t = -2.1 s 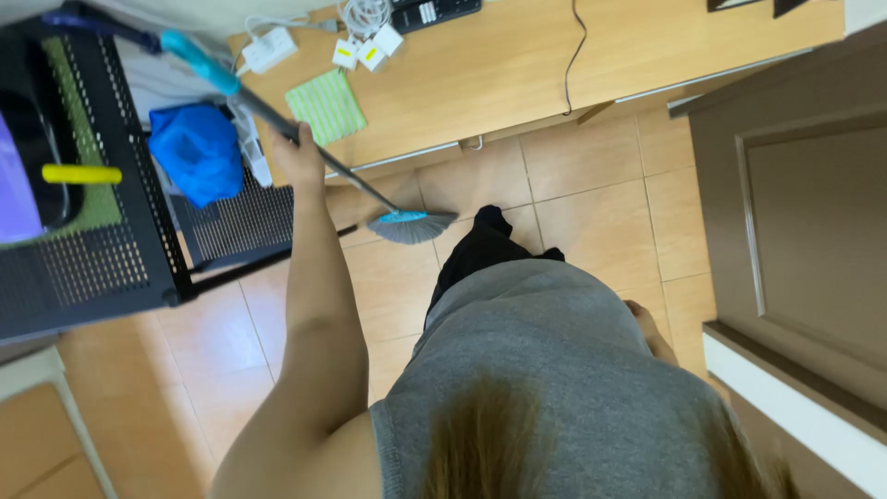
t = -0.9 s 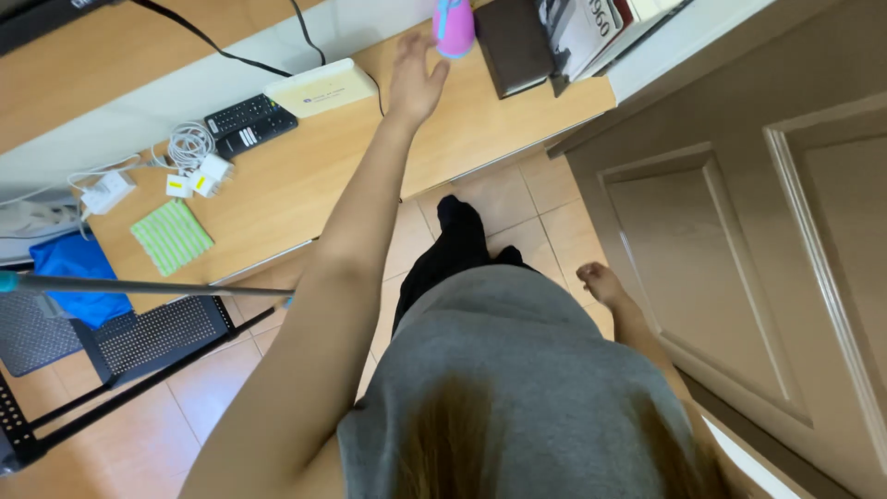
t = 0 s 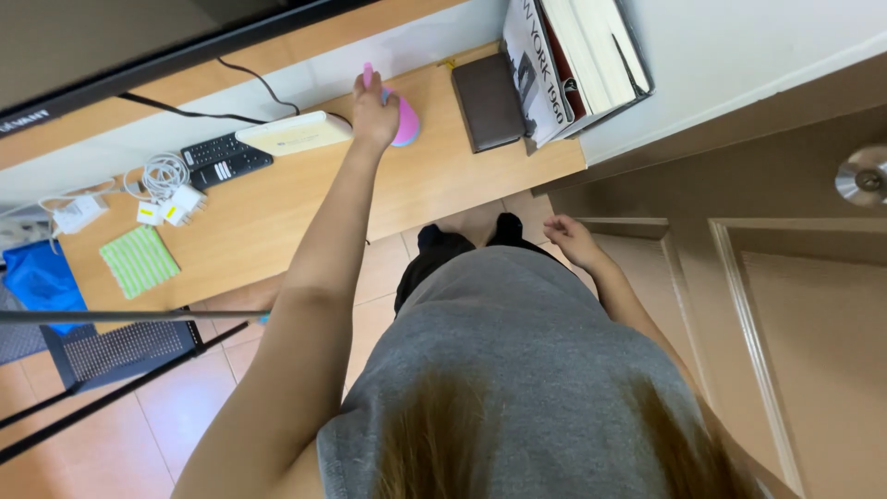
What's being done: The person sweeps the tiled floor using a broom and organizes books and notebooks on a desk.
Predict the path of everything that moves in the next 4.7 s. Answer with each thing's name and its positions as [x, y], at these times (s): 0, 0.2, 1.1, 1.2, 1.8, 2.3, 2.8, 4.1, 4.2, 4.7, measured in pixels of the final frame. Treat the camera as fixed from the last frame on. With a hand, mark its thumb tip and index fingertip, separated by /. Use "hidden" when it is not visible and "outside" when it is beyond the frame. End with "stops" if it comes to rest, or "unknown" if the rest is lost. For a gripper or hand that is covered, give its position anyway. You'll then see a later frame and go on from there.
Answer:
pink and blue desk lamp: [398, 118] [372, 112] [360, 128] stops
small brown leather book: [488, 101] [488, 101] [485, 97] [488, 92] [452, 142] [396, 199] [382, 201] stops
stack of large books with New York 1960 cover: [575, 62] [575, 62] [575, 62] [575, 62] [575, 62] [575, 62] [561, 75] [525, 202] [526, 201] [543, 171]
left hand: [391, 93]/[373, 72] [370, 106]/[345, 79] [374, 254]/[349, 221] [361, 269]/[333, 242] [383, 262]/[356, 235] [403, 260]/[383, 229] [403, 256]/[383, 230] [477, 201]/[522, 128] [485, 213]/[522, 151] [491, 197]/[485, 103]
right hand: [545, 230]/[545, 224] [520, 210]/[520, 204] [466, 151]/[486, 105] [461, 150]/[483, 105] [438, 183]/[467, 138] [417, 207]/[404, 170] [552, 91]/[615, 21] [554, 224]/[539, 146] [551, 230]/[539, 153] [589, 196]/[649, 113]

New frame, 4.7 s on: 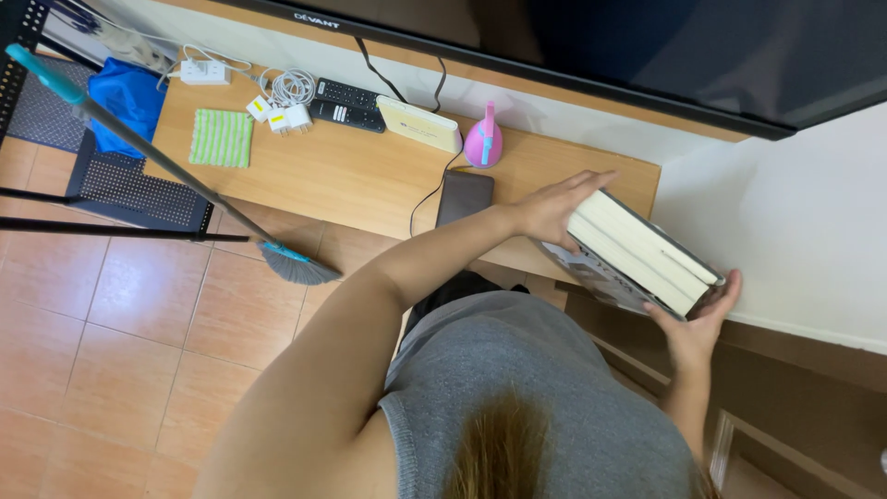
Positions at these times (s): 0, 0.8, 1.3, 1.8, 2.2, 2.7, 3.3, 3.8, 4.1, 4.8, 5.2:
small brown leather book: [466, 198] [466, 198] [466, 198] [466, 198] [466, 198] [466, 198] [453, 190] [465, 193] [491, 206] [505, 207] [594, 208]
stack of large books with New York 1960 cover: [635, 259] [625, 245] [577, 266] [572, 263] [568, 257] [619, 208] [599, 202] stops
left hand: [571, 254]/[621, 178] [552, 243]/[576, 183] [546, 245]/[533, 223] [525, 254]/[512, 237] [516, 271]/[505, 239] [551, 219]/[546, 184] [441, 217]/[425, 183] [467, 226]/[434, 206] [482, 237]/[457, 203] [498, 216]/[487, 209] [580, 219]/[564, 202]
right hand: [646, 304]/[737, 270] [616, 295]/[631, 282] [609, 271]/[612, 270] [594, 264]/[599, 264] [579, 326]/[574, 344] [590, 274]/[582, 267] [561, 272]/[567, 269] [556, 327]/[567, 317] [553, 348]/[567, 340] [548, 351]/[564, 346] [549, 360]/[561, 358]

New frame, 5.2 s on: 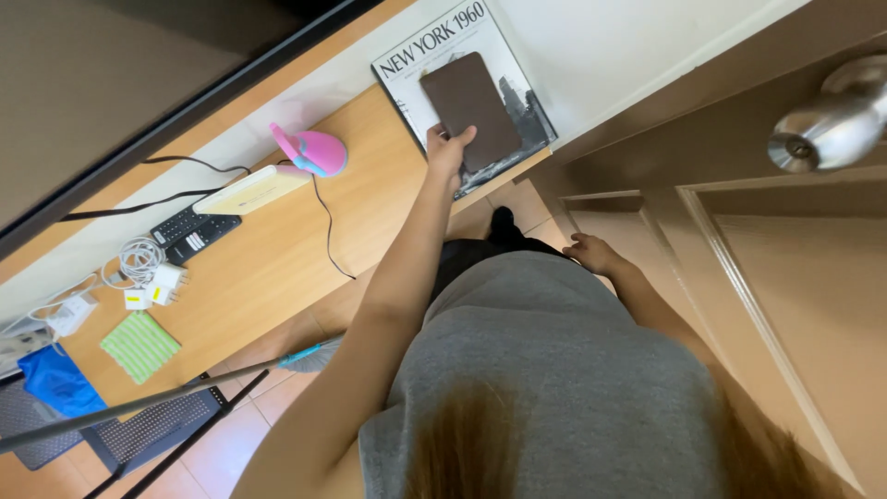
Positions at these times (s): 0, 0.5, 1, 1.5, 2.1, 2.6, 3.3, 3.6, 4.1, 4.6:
small brown leather book: [471, 111] [501, 111] [511, 109] [512, 110] [509, 118] [488, 131] [444, 160] [444, 159] [437, 162] [457, 173]
left hand: [473, 127]/[450, 123] [506, 136]/[463, 121] [504, 143]/[472, 113] [516, 149]/[497, 126] [452, 185]/[436, 174] [443, 196]/[427, 183] [442, 165]/[435, 156] [435, 172]/[435, 159] [412, 161]/[389, 149] [437, 190]/[429, 186]
right hand: [564, 251]/[573, 237] [585, 265]/[591, 253] [573, 243]/[579, 227] [559, 224]/[556, 200] [516, 168]/[530, 127] [495, 179]/[515, 142] [455, 227]/[444, 193] [452, 228]/[441, 198] [494, 159]/[475, 158] [488, 164]/[488, 133]

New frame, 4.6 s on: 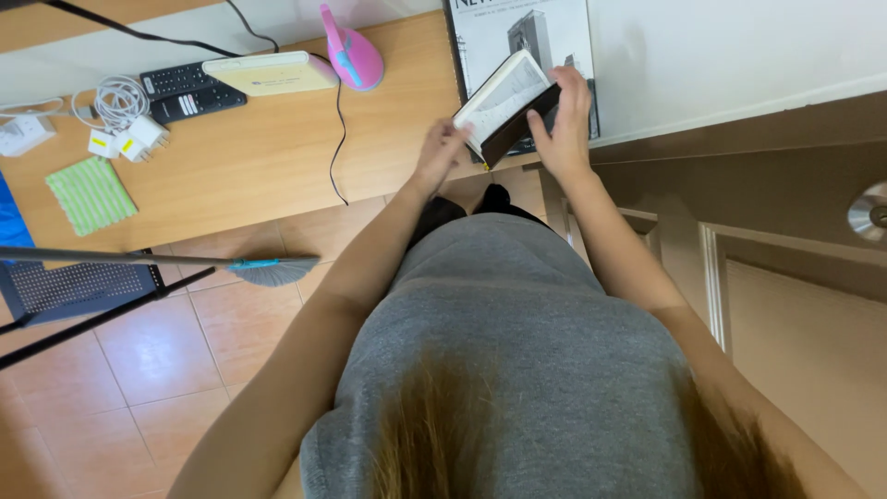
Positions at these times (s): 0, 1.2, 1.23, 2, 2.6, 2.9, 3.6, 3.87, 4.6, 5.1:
small brown leather book: [507, 109] [548, 138] [548, 138] [530, 130] [514, 124] [516, 122] [509, 121] [517, 122] stops
left hand: [468, 129]/[459, 124] [513, 153]/[508, 143] [514, 154]/[509, 145] [485, 136]/[484, 134] [467, 131]/[473, 96] [485, 135]/[479, 93] [468, 130]/[477, 95] [479, 133]/[487, 100] [479, 135]/[501, 113] [474, 136]/[493, 110]
right hand: [533, 117]/[548, 84] [569, 132]/[600, 117] [569, 132]/[600, 117] [530, 132]/[583, 117] [532, 149]/[576, 123] [524, 145]/[579, 123] [530, 156]/[569, 134] [533, 157]/[562, 138] [533, 154]/[560, 139] [552, 146]/[552, 140]

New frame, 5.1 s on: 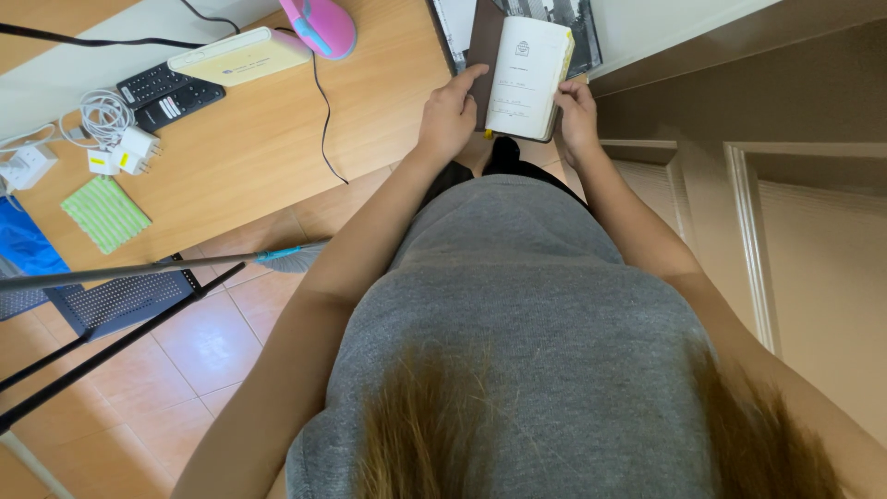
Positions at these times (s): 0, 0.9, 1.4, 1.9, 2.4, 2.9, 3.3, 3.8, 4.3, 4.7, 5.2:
pink and blue desk lamp: [323, 26] [323, 26] [323, 26] [323, 26] [323, 26] [323, 26] [323, 26] [323, 26] [323, 26] [328, 24] outside
small brown leather book: [520, 75] [519, 73] [521, 74] [508, 67] [509, 78] [530, 76] [539, 45] [550, 16] [558, 19] stops
left hand: [467, 99]/[484, 65] [467, 99]/[483, 66] [469, 100]/[482, 66] [462, 88]/[463, 63] [466, 97]/[436, 45] [515, 139]/[524, 111] [515, 126]/[540, 89] [526, 93]/[557, 43] [360, 38]/outside [310, 21]/outside outside
right hand: [557, 92]/[557, 85] [558, 82]/[556, 85] [559, 84]/[557, 88] [497, 107]/[489, 100] [553, 111]/[561, 108] [544, 113]/[548, 101] [579, 90]/[596, 83] [555, 81]/[560, 65] [586, 148]/[591, 147] [565, 148]/[575, 144] [564, 156]/[572, 152]

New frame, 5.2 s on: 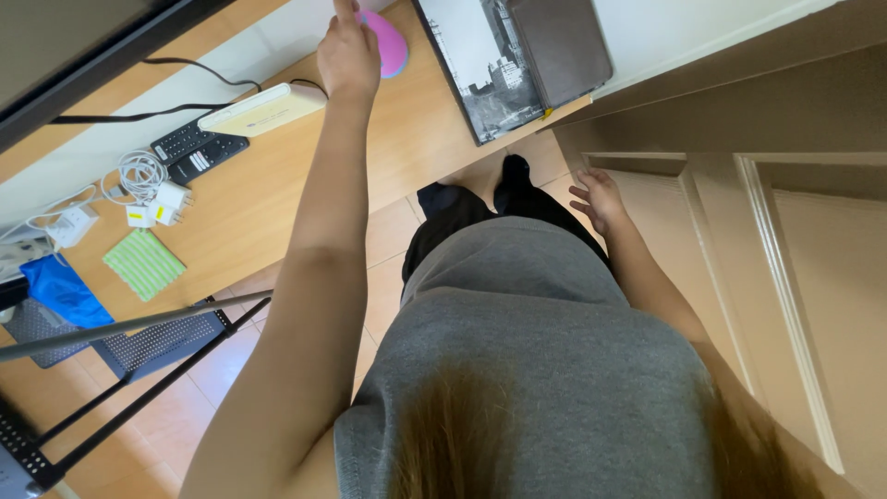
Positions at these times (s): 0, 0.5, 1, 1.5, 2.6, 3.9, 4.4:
pink and blue desk lamp: [383, 43] [389, 29] [392, 60] [392, 60] hidden hidden hidden
white chargers with coiled cable: [150, 190] [150, 190] [150, 190] [150, 190] [150, 190] [169, 168] [151, 175]
left hand: [363, 26]/[350, 6] [385, 26]/[361, 20] [415, 240]/[394, 220] [401, 280]/[381, 267] [228, 250]/[192, 238] [211, 189]/[184, 149] [207, 197]/[164, 167]
right hand: [579, 172]/[587, 167] [581, 166]/[585, 162] [552, 151]/[547, 150] [509, 176]/[509, 172] [470, 239]/[478, 221] [403, 297]/[414, 284] [398, 297]/[409, 284]

